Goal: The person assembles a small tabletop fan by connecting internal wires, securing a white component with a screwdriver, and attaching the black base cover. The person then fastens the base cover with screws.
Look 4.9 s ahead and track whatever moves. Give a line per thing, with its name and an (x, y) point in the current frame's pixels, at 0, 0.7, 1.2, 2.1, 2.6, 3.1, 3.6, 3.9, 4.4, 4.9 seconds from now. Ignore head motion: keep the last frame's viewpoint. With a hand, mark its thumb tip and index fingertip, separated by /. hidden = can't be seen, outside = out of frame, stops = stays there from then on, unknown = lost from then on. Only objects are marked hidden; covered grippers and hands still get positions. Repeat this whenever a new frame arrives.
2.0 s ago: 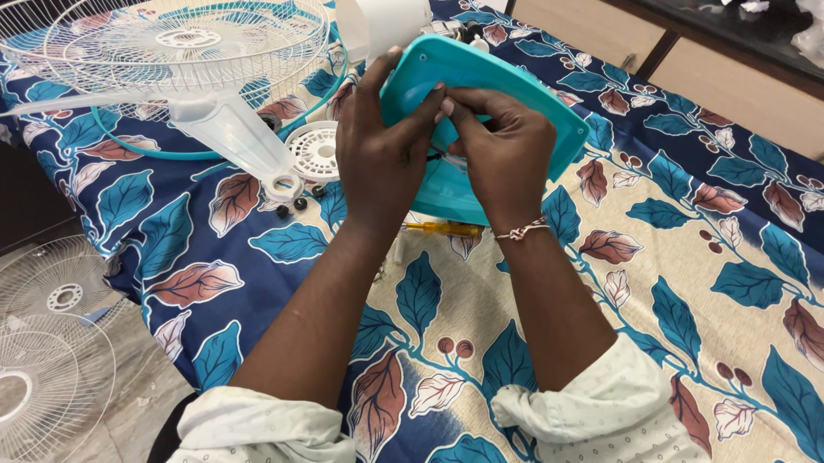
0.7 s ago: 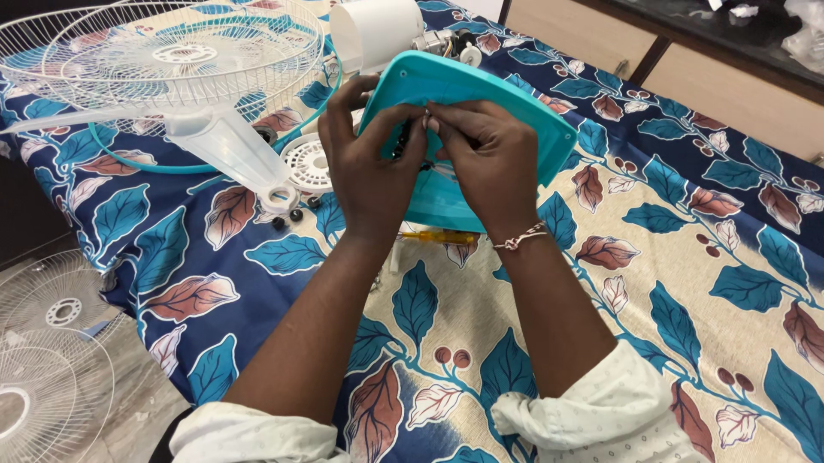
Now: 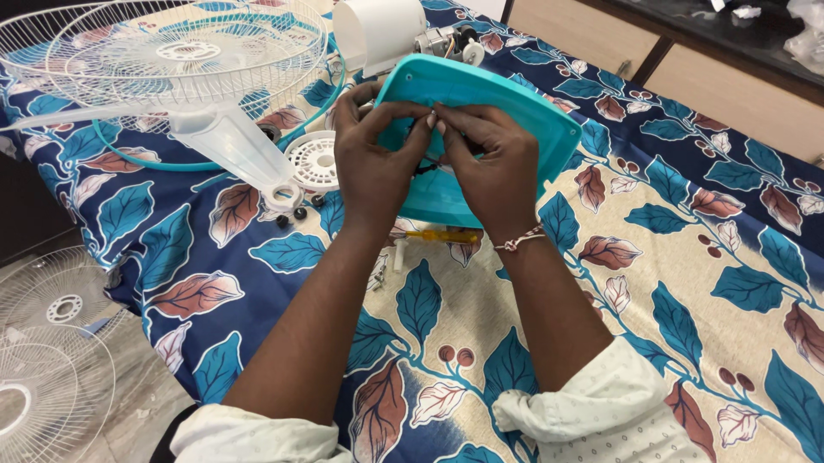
teal plastic fan base: (469, 141) (465, 142) (465, 146) (458, 146) (461, 149) (460, 151) (461, 150) (459, 151) (457, 152) (451, 153)
yellow-handled screwdriver: (442, 235) (442, 235) (444, 251) (445, 167) (455, 169) (459, 164) (461, 167) (457, 163) (438, 147) (429, 136)
left hand: (430, 123)/(423, 110) (422, 124)/(415, 110) (419, 127)/(411, 111) (415, 131)/(408, 115) (419, 130)/(410, 116) (418, 132)/(411, 119) (419, 131)/(412, 117) (420, 135)/(412, 120) (417, 135)/(406, 109) (414, 136)/(408, 114)
right hand: (440, 127)/(436, 104) (437, 215)/(438, 211) (455, 259)/(455, 248) (451, 177)/(467, 162) (456, 174)/(471, 159) (459, 166)/(471, 157) (451, 170)/(468, 154) (449, 167)/(468, 154) (444, 147)/(464, 154) (434, 145)/(452, 161)

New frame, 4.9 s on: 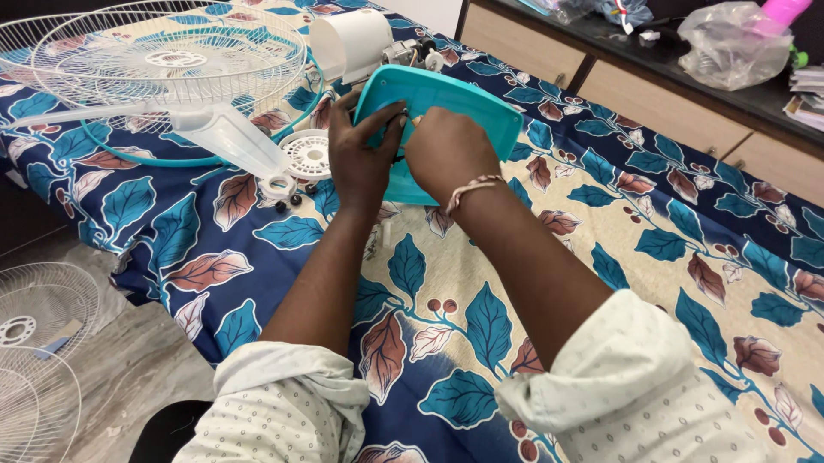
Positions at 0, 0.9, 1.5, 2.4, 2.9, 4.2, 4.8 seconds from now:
left hand: (402, 122)/(398, 104) (399, 121)/(395, 103) (385, 107)/(397, 102) (376, 106)/(397, 104) stops
right hand: (418, 129)/(432, 143) (411, 120)/(441, 122) (416, 133)/(431, 144) (416, 124)/(415, 151) (414, 122)/(435, 133) (413, 122)/(434, 141) (415, 130)/(429, 127)

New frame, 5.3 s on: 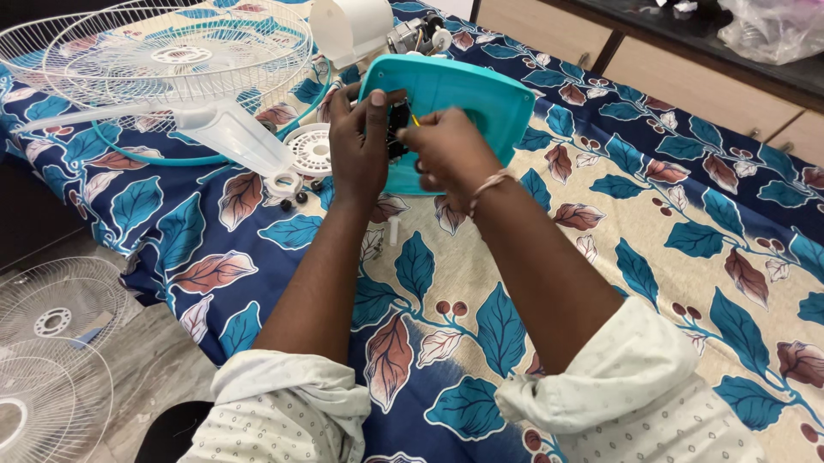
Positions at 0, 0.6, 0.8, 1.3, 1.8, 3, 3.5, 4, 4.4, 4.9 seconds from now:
yellow-handled screwdriver: (417, 123) (412, 113) (427, 127) (422, 132) (420, 122) (422, 117) (421, 140) (430, 187) (436, 201) (436, 201)
right hand: (399, 130)/(409, 133) (413, 104)/(430, 111) (416, 128)/(435, 122) (423, 120)/(417, 135) (419, 122)/(438, 136) (417, 120)/(432, 133) (423, 122)/(400, 135) (430, 194)/(426, 176) (457, 150)/(464, 115) (461, 144)/(462, 126)

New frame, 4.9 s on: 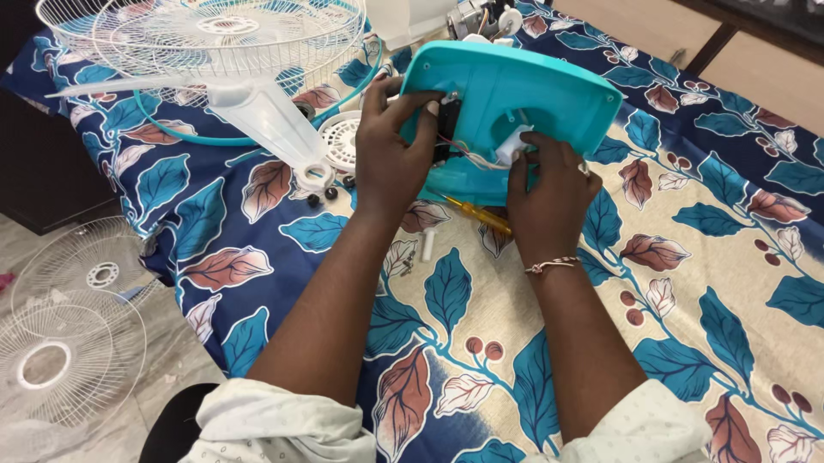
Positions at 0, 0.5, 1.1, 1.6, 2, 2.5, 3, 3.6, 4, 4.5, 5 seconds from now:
teal plastic fan base: (503, 125) (503, 123) (489, 122) (491, 121) (493, 124) (494, 122) (495, 123) (492, 117) stops
left hand: (432, 105)/(438, 90) (432, 103)/(437, 90) (396, 105)/(415, 96) (361, 181)/(357, 172) (360, 240)/(364, 235) (368, 245)/(372, 240) (394, 197)/(391, 191) (483, 139)/(487, 127) (489, 143)/(489, 132) (486, 138)/(486, 128) (483, 139)/(482, 132)
right hand: (518, 157)/(522, 136) (506, 160)/(533, 134) (507, 159)/(520, 131) (508, 160)/(536, 127) (507, 159)/(530, 130) (506, 159)/(530, 134) (506, 159)/(530, 134) (500, 157)/(523, 133) stops

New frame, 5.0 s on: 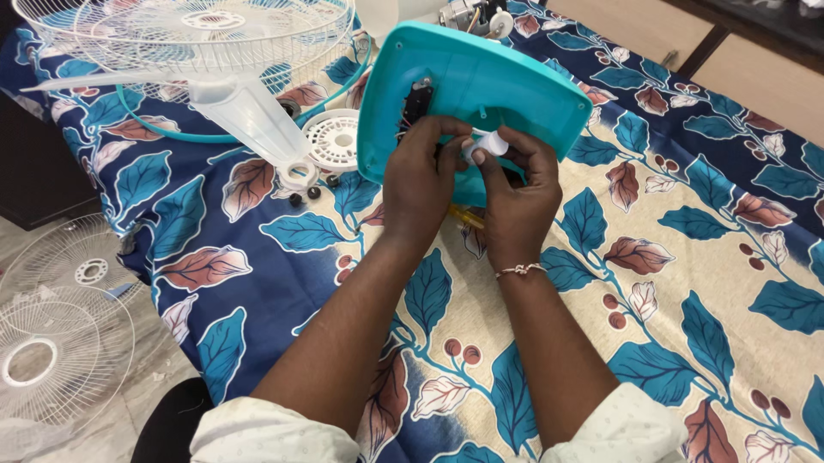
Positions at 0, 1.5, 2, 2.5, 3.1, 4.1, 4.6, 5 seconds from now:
yellow-handled screwdriver: (467, 217) (467, 217) (467, 217) (467, 217) (467, 217) (467, 217) (484, 218) (522, 189)
left hand: (462, 139)/(461, 132) (467, 138)/(476, 91) (457, 110)/(488, 103) (475, 132)/(484, 109) (471, 131)/(478, 106) stops
right hand: (476, 153)/(502, 132) (488, 137)/(494, 131) (486, 135)/(495, 122) (485, 131)/(493, 123) (486, 132)/(493, 123) (492, 187)/(500, 180) (483, 233)/(501, 223) (523, 201)/(533, 195)

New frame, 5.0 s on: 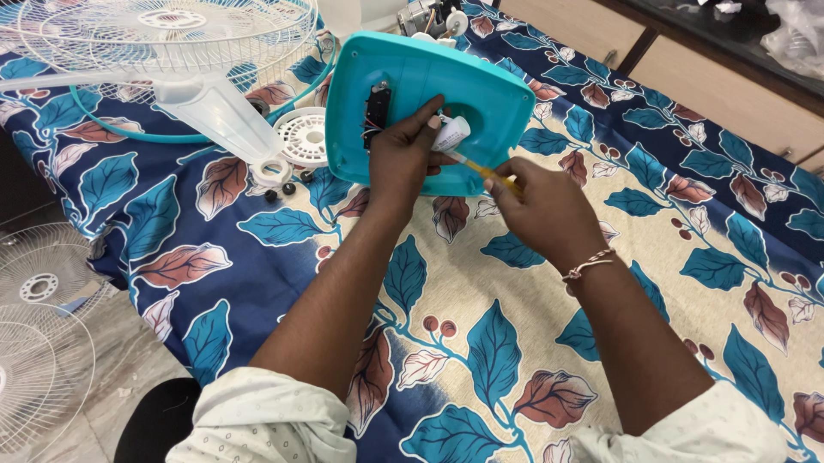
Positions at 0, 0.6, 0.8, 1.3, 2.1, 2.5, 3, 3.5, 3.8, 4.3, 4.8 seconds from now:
yellow-handled screwdriver: (487, 174) (479, 159) (478, 161) (475, 162) (473, 163) (472, 162) (471, 161) stops
right hand: (488, 185)/(497, 180) (473, 168)/(485, 167) (470, 168)/(483, 166) (468, 165)/(479, 169) (468, 169)/(479, 170) (467, 168)/(479, 166) (465, 169)/(479, 174) stops

